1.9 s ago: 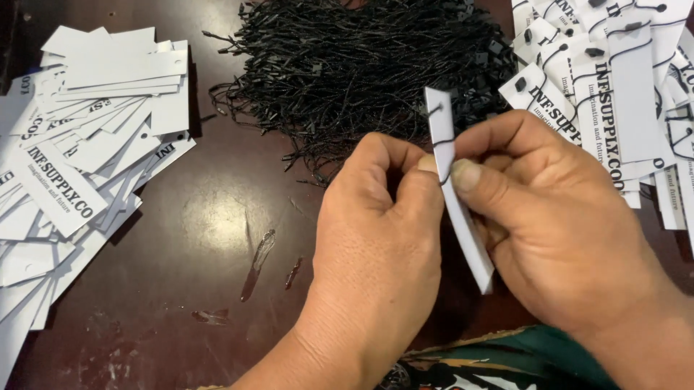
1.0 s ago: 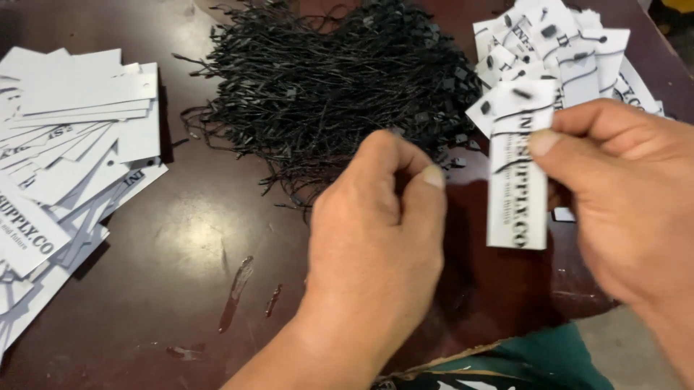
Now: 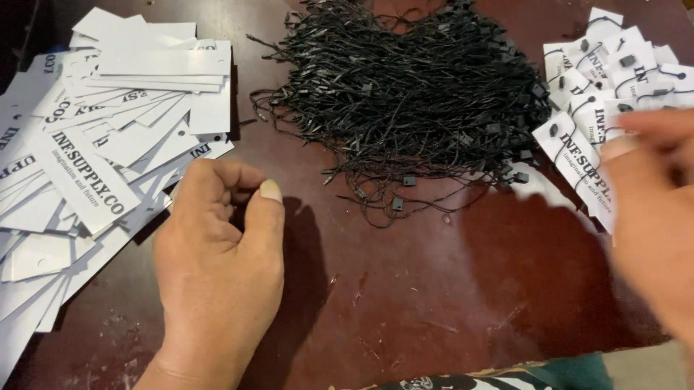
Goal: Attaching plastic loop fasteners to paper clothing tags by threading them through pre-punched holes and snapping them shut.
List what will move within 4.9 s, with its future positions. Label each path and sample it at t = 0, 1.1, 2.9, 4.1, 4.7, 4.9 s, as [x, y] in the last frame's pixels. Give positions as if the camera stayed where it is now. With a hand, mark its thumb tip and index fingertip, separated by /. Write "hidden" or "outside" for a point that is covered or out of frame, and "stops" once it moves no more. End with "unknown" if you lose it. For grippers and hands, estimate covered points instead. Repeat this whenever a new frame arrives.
white printed paper tag: [85, 181] [85, 181] [85, 181] [85, 181] [85, 181] [81, 166]
black cord loop fastener: [380, 214] [389, 218] [497, 137] [372, 226] hidden hidden
left hand: [263, 189]/[261, 188] [269, 193]/[267, 196] [360, 117]/[365, 123] [368, 199]/[322, 272] [247, 195]/[193, 167] [224, 195]/[188, 188]
right hand: [583, 159]/[583, 131] [410, 213]/[405, 212] unknown

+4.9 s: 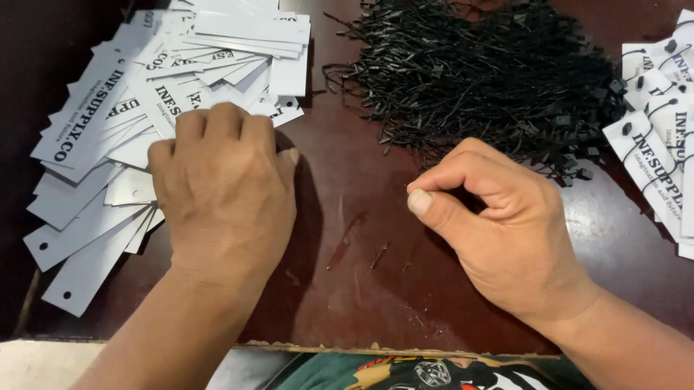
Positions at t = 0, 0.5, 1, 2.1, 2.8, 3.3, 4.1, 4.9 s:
white printed paper tag: [179, 110] [207, 130] [231, 147] [369, 200] [421, 235] [428, 216] [512, 254] [480, 107]
left hand: [290, 157]/[260, 146] [229, 124]/[200, 141] [240, 141]/[197, 153] [325, 223]/[317, 209] [409, 228]/[428, 188] [418, 242]/[439, 184] [428, 185]/[426, 200] [426, 179]/[434, 185]
right hand: [415, 193]/[414, 202] [415, 197]/[414, 205] [412, 197]/[412, 209] [419, 198]/[416, 193] [442, 178]/[451, 177] [437, 177]/[448, 182] [446, 185]/[440, 186] [441, 182]/[440, 178]

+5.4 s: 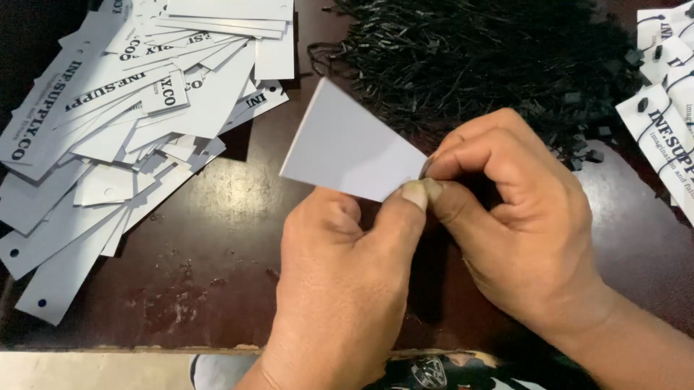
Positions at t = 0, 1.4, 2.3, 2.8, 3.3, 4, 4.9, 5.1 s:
white printed paper tag: [352, 146] [409, 127] [633, 213] [546, 225] [528, 221] [531, 216] [475, 186] [497, 192]
black cord loop fastener: hidden hidden [443, 186] [415, 183] [419, 156] [491, 174] [471, 148] [481, 154]
left hand: [464, 150]/[459, 170] [424, 179]/[427, 209] [276, 126]/[295, 147] [332, 185]/[320, 201] [381, 219]/[332, 182] [498, 194]/[502, 149] [451, 172]/[449, 202] [476, 188]/[473, 200]
right hand: [446, 176]/[446, 165] [429, 190]/[445, 173] [555, 201]/[520, 153] [681, 179]/[520, 148] [528, 206]/[525, 139] [506, 261]/[540, 172] [498, 220]/[526, 175] [524, 202]/[535, 172]

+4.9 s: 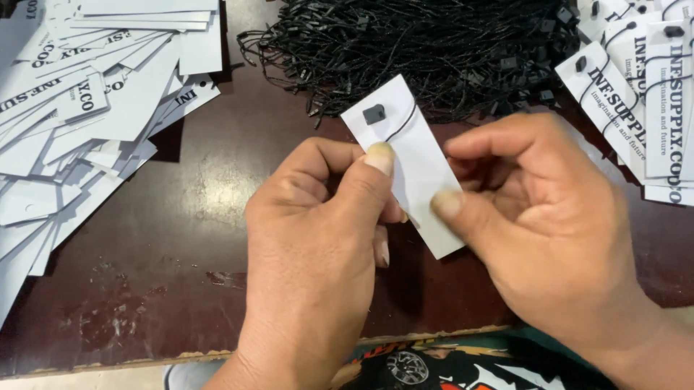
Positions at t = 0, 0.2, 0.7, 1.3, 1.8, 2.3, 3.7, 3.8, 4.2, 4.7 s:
white printed paper tag: [410, 165] [431, 169] [418, 159] [401, 145] [418, 137] [412, 153] [406, 145] [406, 143] [410, 141] [419, 137]
black cord loop fastener: [401, 126] [411, 131] [420, 150] [401, 125] [404, 112] [373, 127] [389, 118] [389, 115] [395, 119] [403, 109]
left hand: [384, 152]/[383, 183] [404, 165]/[404, 179] [405, 172]/[399, 182] [384, 148]/[376, 186] [412, 165]/[409, 178] [417, 172]/[409, 200] [433, 168]/[437, 180] [436, 168]/[439, 181] [441, 167]/[441, 171] [440, 160]/[447, 143]
right hand: [439, 197]/[461, 148] [464, 177]/[472, 145] [465, 188]/[442, 190] [415, 201]/[448, 140] [479, 166]/[462, 155] [440, 212]/[443, 146] [466, 179]/[454, 165] [472, 176]/[459, 162] [478, 182]/[466, 166] [470, 199]/[504, 130]

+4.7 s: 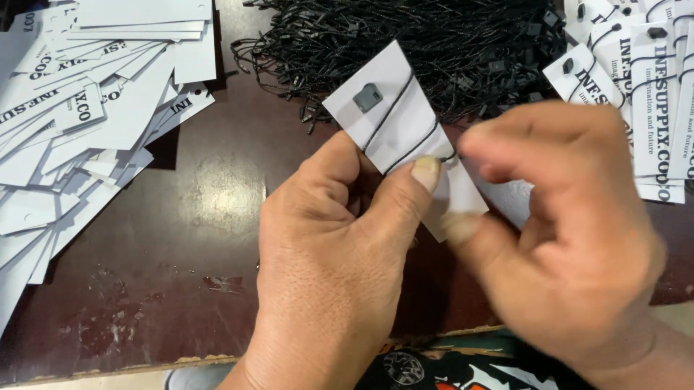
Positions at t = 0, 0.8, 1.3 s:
white printed paper tag: [407, 141] [540, 92] outside
black cord loop fastener: [390, 114] [537, 82] outside
left hand: [427, 163]/[434, 147] [476, 183]/[488, 166] [268, 151]/[291, 143]
right hand: [458, 201]/[488, 133] [543, 133]/[561, 125] [667, 95]/[693, 56]

